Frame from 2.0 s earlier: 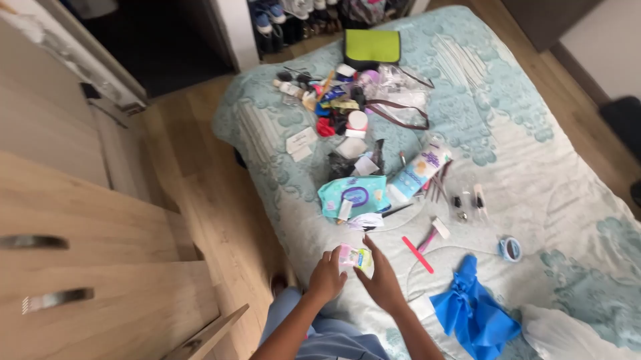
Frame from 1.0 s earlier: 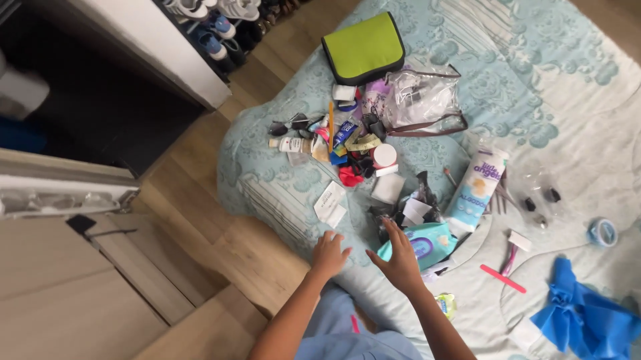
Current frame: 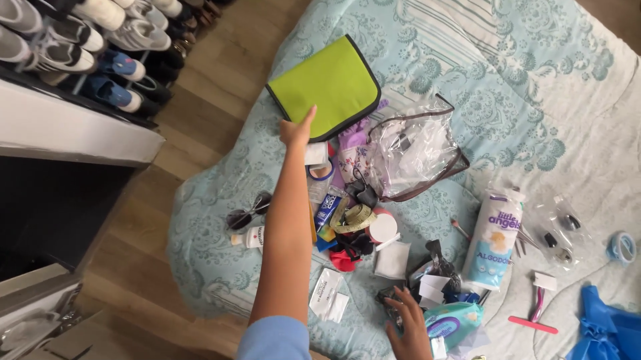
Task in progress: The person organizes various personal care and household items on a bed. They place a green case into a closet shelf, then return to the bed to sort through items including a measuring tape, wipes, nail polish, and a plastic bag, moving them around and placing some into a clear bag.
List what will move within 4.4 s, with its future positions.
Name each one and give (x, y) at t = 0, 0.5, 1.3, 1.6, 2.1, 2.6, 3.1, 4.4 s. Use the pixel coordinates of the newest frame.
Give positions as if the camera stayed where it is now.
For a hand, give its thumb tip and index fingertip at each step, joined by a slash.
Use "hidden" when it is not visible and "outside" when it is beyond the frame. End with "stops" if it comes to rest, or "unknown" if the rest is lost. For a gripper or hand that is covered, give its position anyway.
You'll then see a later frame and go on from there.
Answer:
green zip case with black trim: (324, 88) (344, 85) (492, 354) outside outside outside outside hidden
left hand: (313, 106)/(284, 122) (332, 99)/(311, 96) outside/(434, 350) outside outside outside outside outside
right hand: (390, 322)/(386, 300) (407, 336)/(398, 315) outside outside outside outside outside unknown

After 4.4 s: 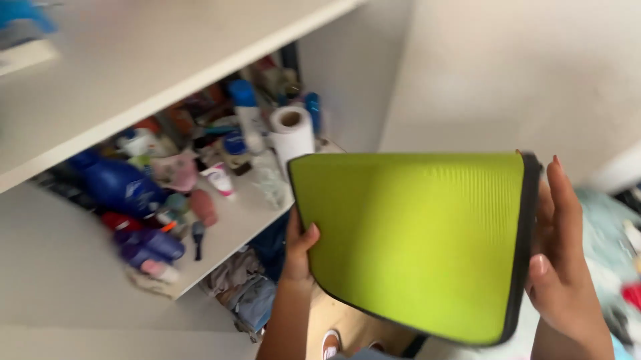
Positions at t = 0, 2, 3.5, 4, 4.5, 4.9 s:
green zip case with black trim: (411, 240) (213, 16) (218, 20) stops
blue medicine box: hidden outside outside (21, 57) outside outside
left hand: (317, 228)/(310, 192) (284, 67)/(229, 7) outside outside (54, 26)/(39, 25) (37, 27)/(49, 39)
right hand: (536, 260)/(552, 167) outside outside unknown

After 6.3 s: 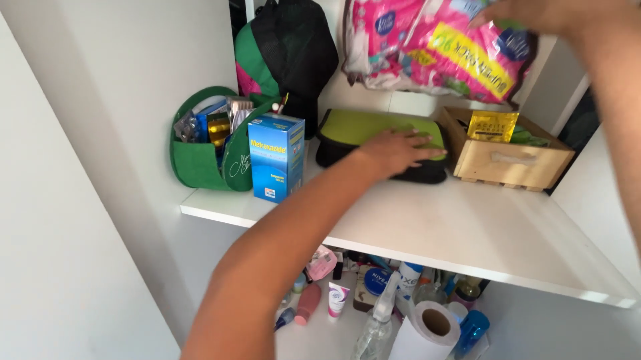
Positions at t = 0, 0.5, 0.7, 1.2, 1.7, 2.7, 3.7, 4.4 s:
green zip case with black trim: (381, 142) (383, 130) (383, 131) (393, 135) stops
clear bag of pink pad packs: (439, 48) (415, 51) (406, 52) (402, 71) (404, 73) (392, 77) stops
blue medicine box: (276, 158) (276, 158) (276, 158) (276, 158) (276, 158) (287, 161) (319, 130) (290, 117)
flat white medicine box: hidden hidden hidden hidden hidden (310, 166) (327, 187) (292, 167)
left hand: (422, 166)/(441, 152) (405, 151)/(390, 124) (396, 139)/(397, 134) (421, 118)/(399, 110) (392, 116)/(384, 60) (290, 161)/(280, 124) (316, 97)/(334, 97) (261, 120)/(243, 75)

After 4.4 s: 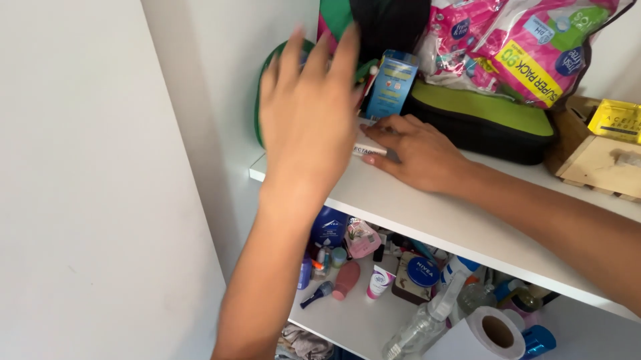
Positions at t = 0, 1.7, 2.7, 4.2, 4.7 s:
left hand: (354, 86)/(349, 28) outside unknown
right hand: (369, 160)/(362, 130) outside unknown

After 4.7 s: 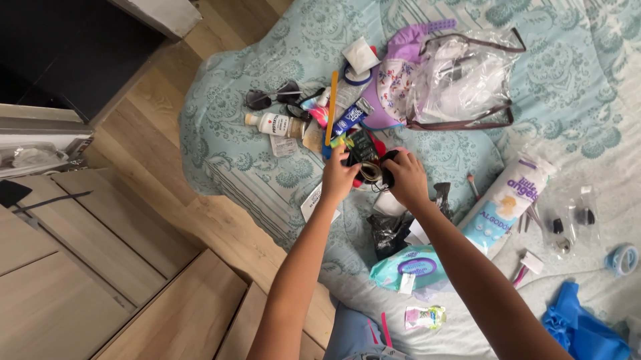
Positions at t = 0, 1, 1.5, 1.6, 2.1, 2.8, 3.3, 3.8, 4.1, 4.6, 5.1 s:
olive measuring tape: (370, 172) (396, 197) (380, 233) (378, 238) (396, 260) (469, 307) (489, 340) (529, 359) (509, 355) outside outside
black face mask: (389, 168) (452, 171) stops
left hand: (359, 167)/(349, 148) (384, 190)/(379, 183) (380, 222)/(377, 217) (381, 228)/(378, 223) (397, 264)/(392, 246) (473, 298)/(454, 285) (474, 322)/(467, 310) (515, 355)/(503, 333) outside/(493, 326) outside outside/(500, 359)
right hand: (387, 177)/(385, 166) (408, 197)/(419, 187) (382, 221)/(383, 217) (383, 219)/(381, 223) (399, 234)/(394, 242) (469, 300)/(464, 286) (508, 341)/(496, 311) outside/(539, 331) (502, 351)/(511, 324) outside outside

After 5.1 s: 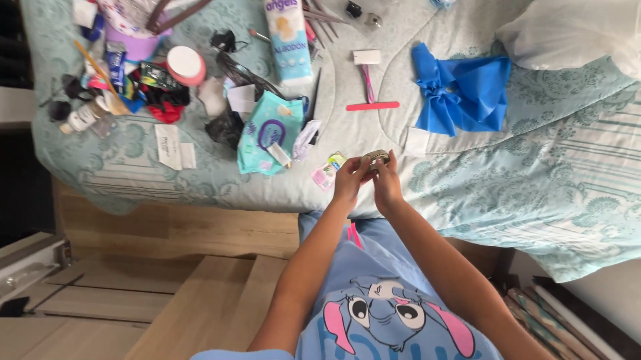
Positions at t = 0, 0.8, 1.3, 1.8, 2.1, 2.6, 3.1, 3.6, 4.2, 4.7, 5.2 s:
teal wet wipes pack: (270, 133) (270, 133) (272, 127) (326, 120) (325, 115) stops
black plastic bag: (228, 122) (228, 122) (228, 122) (228, 122) (228, 122) (245, 129) (231, 122) (287, 172) (288, 193) (284, 198) (281, 226)
white cotton swabs: hidden hidden (413, 167) (385, 175) (362, 160) (308, 163) hidden hidden hidden hidden hidden
left hand: (370, 157)/(368, 158) (377, 149)/(367, 148) (276, 145)/(231, 136) (319, 137)/(312, 137) (274, 141)/(263, 142) (241, 125)/(218, 112) (261, 149)/(266, 139) (282, 203)/(289, 196) (254, 214)/(243, 190) (232, 197)/(231, 191) (216, 201)/(263, 215)
right hand: (379, 157)/(392, 150) (381, 156)/(389, 150) (406, 173)/(414, 159) (376, 177)/(382, 165) (355, 164)/(358, 151) (303, 165)/(305, 157) (263, 137)/(257, 123) (317, 157)/(296, 125) (339, 191)/(325, 168) (331, 197)/(326, 157) (329, 235)/(307, 165)

